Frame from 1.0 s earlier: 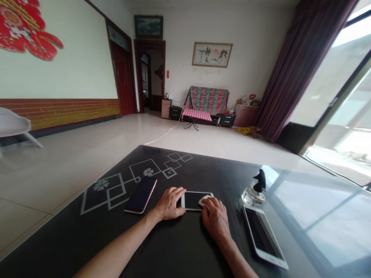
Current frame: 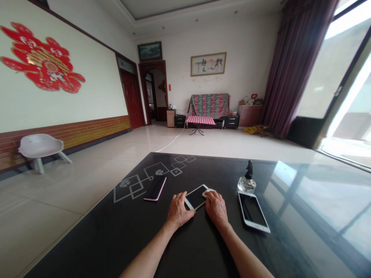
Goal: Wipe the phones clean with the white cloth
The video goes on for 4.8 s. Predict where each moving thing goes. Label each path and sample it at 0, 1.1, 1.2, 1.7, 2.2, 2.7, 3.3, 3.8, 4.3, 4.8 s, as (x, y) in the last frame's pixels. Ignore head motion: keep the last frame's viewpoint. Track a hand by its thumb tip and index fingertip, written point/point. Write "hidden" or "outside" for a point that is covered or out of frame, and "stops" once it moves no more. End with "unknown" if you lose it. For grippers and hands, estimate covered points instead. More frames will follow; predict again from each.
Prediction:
white smartphone: (197, 197) (195, 194) (195, 195) (195, 194) (198, 197) (194, 195) (196, 195) (196, 192) (194, 191) (193, 191)
left hand: (192, 210)/(187, 192) (194, 204)/(183, 183) (194, 204)/(183, 183) (194, 205)/(186, 185) (188, 207)/(188, 189) (189, 206)/(187, 189) (196, 205)/(196, 187) (192, 202)/(195, 183) (191, 199)/(192, 181) (191, 198)/(191, 182)
right hand: (210, 198)/(204, 194) (208, 196)/(204, 192) (208, 196)/(203, 191) (207, 196)/(203, 193) (214, 196)/(210, 192) (211, 197)/(207, 195) (211, 195)/(206, 193) (215, 191)/(211, 187) (212, 193)/(207, 189) (212, 192)/(206, 188)

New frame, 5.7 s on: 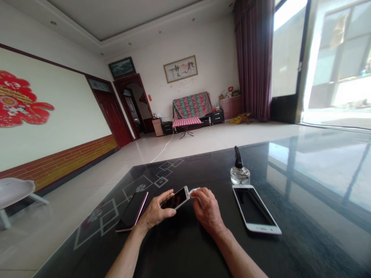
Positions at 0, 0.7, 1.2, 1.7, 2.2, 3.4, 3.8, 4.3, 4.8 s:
white cloth: (194, 192) (192, 192) (192, 191) (189, 193) (186, 195) (192, 188) (183, 199) (189, 193) (190, 194)
right hand: (198, 199)/(191, 197) (198, 196)/(192, 195) (195, 196)/(190, 195) (193, 196)/(189, 195) (191, 200)/(186, 200) (195, 191)/(193, 190) (190, 201)/(185, 200) (193, 195)/(190, 196) (193, 199)/(187, 198)

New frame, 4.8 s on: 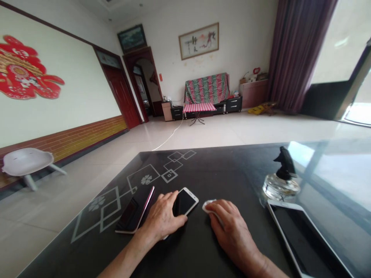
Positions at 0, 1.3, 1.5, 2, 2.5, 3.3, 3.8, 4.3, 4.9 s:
white smartphone: (181, 205) (192, 231) (192, 231) (185, 214) (186, 213) (184, 212) (189, 217) (186, 214) (186, 214)
white cloth: (208, 205) (215, 199) (214, 199) (209, 204) (206, 211) (204, 216) (209, 205) (211, 207) (209, 211)
left hand: (184, 217)/(180, 192) (182, 248)/(201, 207) (187, 253)/(202, 210) (182, 234)/(193, 198) (184, 231)/(194, 199) (183, 229)/(192, 198) (187, 236)/(197, 203) (186, 233)/(195, 201) (185, 232)/(194, 201)
right hand: (213, 213)/(205, 210) (218, 204)/(214, 201) (218, 204)/(214, 201) (215, 210)/(209, 207) (211, 218)/(204, 215) (211, 224)/(203, 219) (214, 213)/(209, 211) (216, 214)/(209, 212) (214, 218)/(207, 215)

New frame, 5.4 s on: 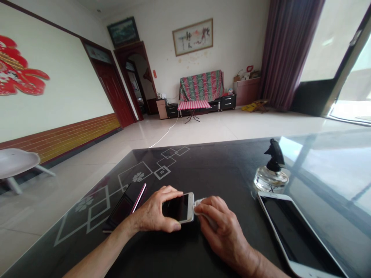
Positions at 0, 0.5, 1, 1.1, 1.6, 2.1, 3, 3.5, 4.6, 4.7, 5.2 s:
white smartphone: (177, 208) (177, 208) (182, 228) (182, 229) (185, 226) (177, 216) (177, 214) (175, 215) (255, 210) (274, 215) (281, 217)
white cloth: (199, 205) (196, 210) (206, 195) (207, 195) (202, 202) (218, 210) stops
left hand: (176, 228)/(186, 196) (178, 228)/(186, 195) (178, 252)/(192, 212) (177, 252)/(191, 213) (171, 244)/(187, 213) (147, 219)/(151, 201) (154, 219)/(159, 204) (154, 219)/(158, 203) (232, 204)/(234, 182) (250, 205)/(253, 183) (265, 205)/(272, 187)
right hand: (204, 213)/(196, 210) (203, 219)/(195, 217) (213, 204)/(205, 197) (213, 206)/(205, 194) (208, 202)/(205, 201) (183, 244)/(180, 222) (180, 253)/(183, 213) (175, 249)/(183, 212) (277, 264)/(289, 232) (299, 265)/(316, 237) (306, 259)/(328, 241)

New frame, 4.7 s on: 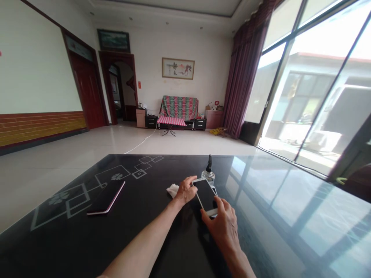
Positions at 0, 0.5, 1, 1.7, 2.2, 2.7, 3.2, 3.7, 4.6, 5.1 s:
dark blue smartphone: (107, 197) (107, 197) (107, 197) (107, 197) (113, 190) (115, 192) (115, 190) (142, 194) (151, 201) (160, 205)
left hand: (193, 188)/(197, 177) (201, 190)/(206, 181) (199, 189)/(203, 183) (199, 190)/(203, 183) (121, 192)/(115, 180) (109, 202)/(101, 193) (108, 201)/(101, 190) (132, 205)/(130, 188) (147, 213)/(143, 193) (162, 221)/(155, 197)
right hand: (205, 208)/(214, 196) (210, 208)/(219, 199) (208, 211)/(218, 199) (206, 210)/(217, 199) (159, 213)/(150, 203) (125, 185)/(123, 178) (126, 179)/(123, 175) (152, 187)/(149, 182) (175, 192)/(175, 189) (175, 189)/(174, 188)

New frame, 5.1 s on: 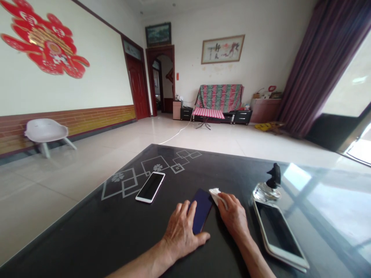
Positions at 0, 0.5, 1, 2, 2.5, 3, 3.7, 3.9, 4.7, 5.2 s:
white cloth: (215, 195) (212, 194) (205, 190) (197, 202) (194, 186) (197, 210) (200, 187) (200, 187) (198, 190) (194, 210)
dark blue smartphone: (200, 211) (200, 210) (198, 209) (196, 207) (198, 212) (196, 202) (197, 210) (198, 211) (197, 212) (198, 205)
left hand: (204, 234)/(197, 202) (199, 238)/(197, 204) (198, 232)/(198, 210) (198, 234)/(197, 218) (200, 235)/(195, 221) (194, 232)/(186, 223) (190, 222)/(193, 203) (189, 197)/(194, 197) (193, 193)/(197, 194) (192, 193)/(197, 194)
right hand: (220, 199)/(218, 195) (216, 201)/(212, 195) (207, 195)/(205, 195) (199, 207)/(196, 209) (196, 190)/(193, 190) (200, 216)/(195, 215) (202, 191)/(199, 189) (202, 191)/(199, 190) (200, 194)/(197, 194) (195, 216)/(191, 216)

